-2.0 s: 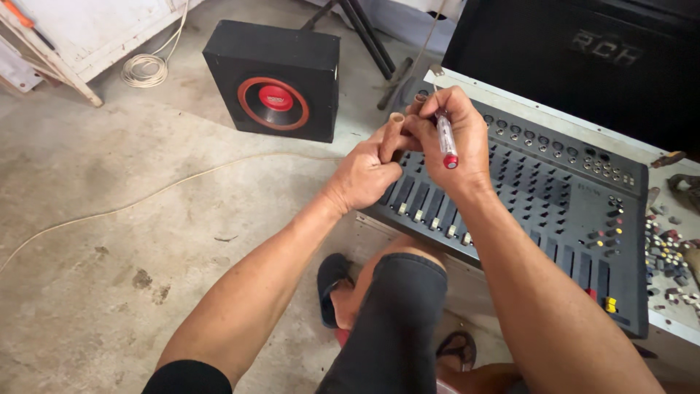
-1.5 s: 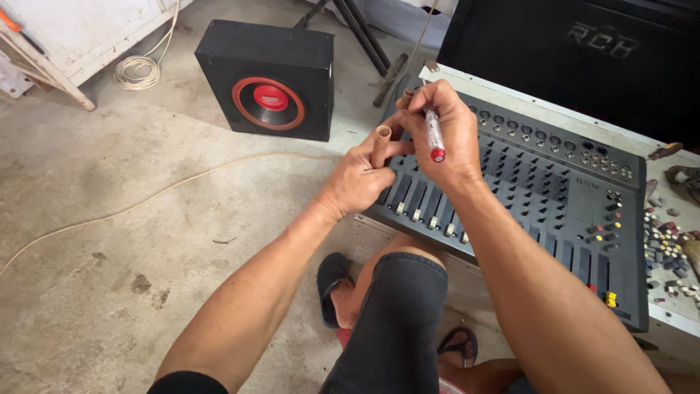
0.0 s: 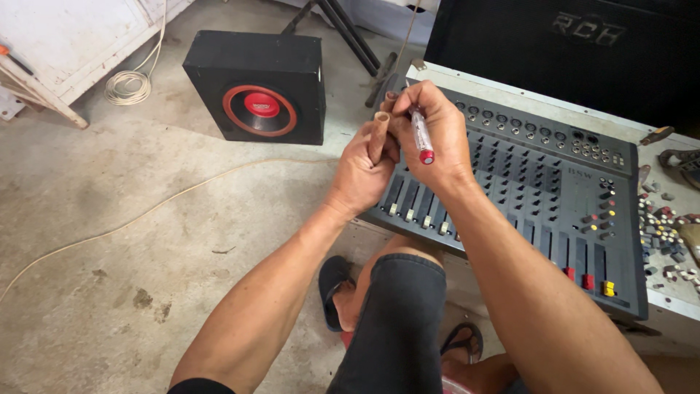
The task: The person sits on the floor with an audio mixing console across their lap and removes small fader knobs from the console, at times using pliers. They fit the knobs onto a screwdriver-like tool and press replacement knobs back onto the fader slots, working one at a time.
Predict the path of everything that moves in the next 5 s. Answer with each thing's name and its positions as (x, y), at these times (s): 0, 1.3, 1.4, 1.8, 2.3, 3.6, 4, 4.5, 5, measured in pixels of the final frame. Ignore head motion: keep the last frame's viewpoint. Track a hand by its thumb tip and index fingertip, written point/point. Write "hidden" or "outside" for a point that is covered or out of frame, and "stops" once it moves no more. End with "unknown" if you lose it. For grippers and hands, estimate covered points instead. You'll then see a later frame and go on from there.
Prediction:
brown-handled pliers: (382, 129) (512, 226) (512, 226) (517, 232) stops
clear and red tester screwdriver: (419, 127) (618, 248) (605, 254) (592, 265) (586, 310) (553, 349) stops
small white knob: hidden (456, 206) (455, 204) (454, 202) hidden (499, 294) stops
left hand: (390, 149)/(399, 132) (552, 259)/(559, 233) (545, 254)/(553, 235) (522, 227)/(535, 224) (458, 202)/(456, 201) (492, 290)/(500, 287) stops
right hand: (389, 118)/(399, 110) (588, 246)/(588, 236) (581, 262)/(586, 246) (566, 260)/(571, 256) (573, 275)/(561, 266) (523, 317)/(521, 311) stops

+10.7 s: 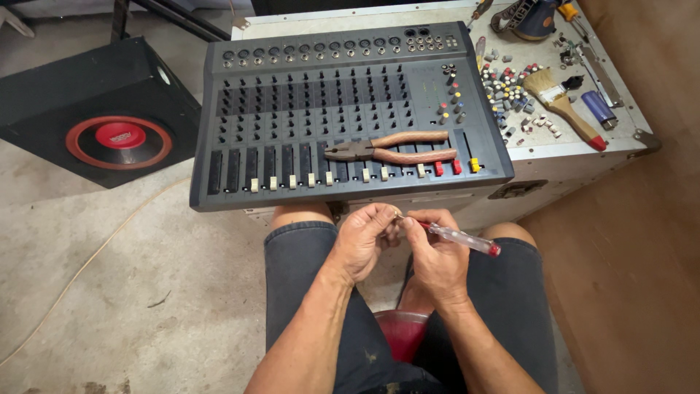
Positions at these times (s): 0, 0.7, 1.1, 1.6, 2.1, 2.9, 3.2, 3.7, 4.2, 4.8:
clear and red tester screwdriver: (448, 233) (453, 235) (452, 232) (450, 233) (449, 232) (417, 220) (411, 263) (406, 259) stops
small white knob: (397, 213) (393, 210) (392, 208) (396, 212) (394, 210) (368, 189) (408, 215) (406, 216) (399, 210) (388, 204)
left hand: (388, 209)/(396, 217) (384, 210)/(398, 205) (384, 208)/(396, 203) (389, 213)/(399, 207) (387, 213)/(396, 207) (362, 192)/(369, 191) (401, 218)/(409, 212) (402, 222)/(409, 215) (393, 212)/(406, 206) (383, 205)/(397, 201)
right hand: (408, 222)/(412, 218) (414, 222)/(418, 215) (410, 220)/(415, 215) (408, 221)/(413, 216) (408, 220)/(412, 215) (438, 230)/(433, 220) (412, 283)/(405, 270) (407, 273)/(399, 264) (405, 276)/(414, 272) (418, 265)/(400, 268)

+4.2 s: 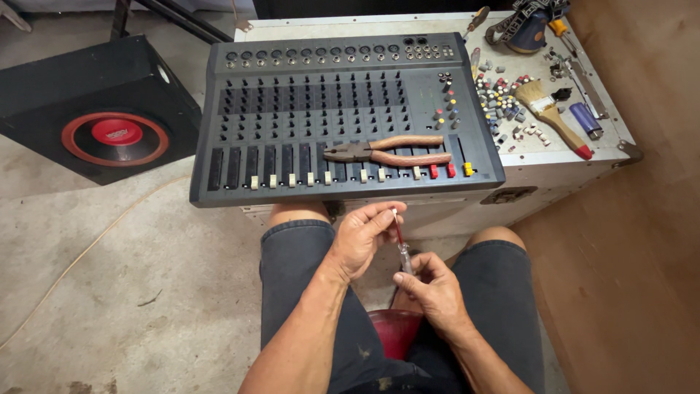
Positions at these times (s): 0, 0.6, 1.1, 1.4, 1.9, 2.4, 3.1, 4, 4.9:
small white knob: (394, 211) (383, 206) (392, 211) (387, 208) (374, 201) (383, 209) (389, 211) stops
left hand: (388, 214)/(401, 208) (379, 207)/(392, 203) (384, 208)/(393, 209) (382, 208)/(391, 210) (366, 202)/(379, 202) (377, 208)/(390, 208) (382, 212)/(395, 210) (385, 213)/(393, 212) (380, 214)/(387, 207)
right hand: (399, 276)/(408, 272) (412, 265)/(395, 268) (412, 268)/(412, 264) (410, 266)/(400, 266) (419, 272)/(412, 270) (419, 270)/(415, 260) (419, 266)/(417, 255) (419, 266)/(420, 255) (423, 266)/(417, 262)

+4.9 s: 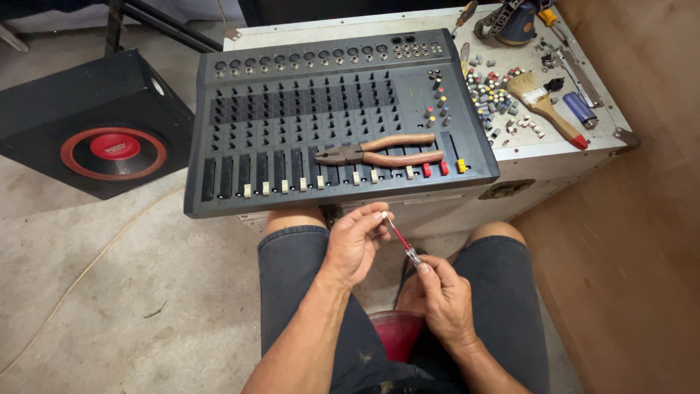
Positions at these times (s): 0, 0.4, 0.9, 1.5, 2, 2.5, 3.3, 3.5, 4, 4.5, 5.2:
right hand: (422, 267)/(416, 262) (423, 265)/(416, 263) (421, 265)/(416, 262) (422, 264)/(415, 263) (421, 264)/(415, 267) (423, 263)/(422, 259) (422, 263)/(426, 255) stops

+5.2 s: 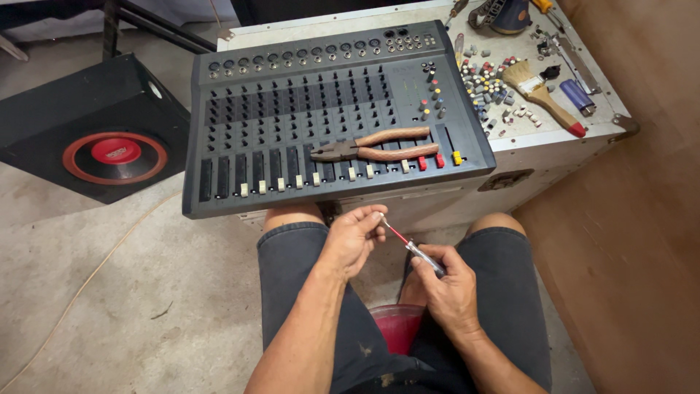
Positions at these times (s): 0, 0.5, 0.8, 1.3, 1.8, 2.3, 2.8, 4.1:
clear and red tester screwdriver: (416, 251) (417, 248) (416, 248) (416, 250) (413, 254) (410, 248) (407, 243) (539, 161)
small white knob: (381, 214) (382, 213) (382, 213) (381, 216) (393, 215) (400, 208) (390, 204) hidden
left hand: (377, 214)/(384, 211) (375, 213)/(384, 209) (376, 212)/(383, 208) (377, 214)/(385, 210) (387, 216)/(394, 211) (401, 225)/(410, 224) (381, 207)/(392, 197) (514, 111)/(511, 118)
right hand: (417, 260)/(422, 249) (418, 259)/(423, 247) (417, 255)/(420, 249) (418, 257)/(421, 251) (418, 260)/(413, 259) (418, 254)/(406, 260) (412, 245)/(404, 246) (540, 154)/(523, 157)

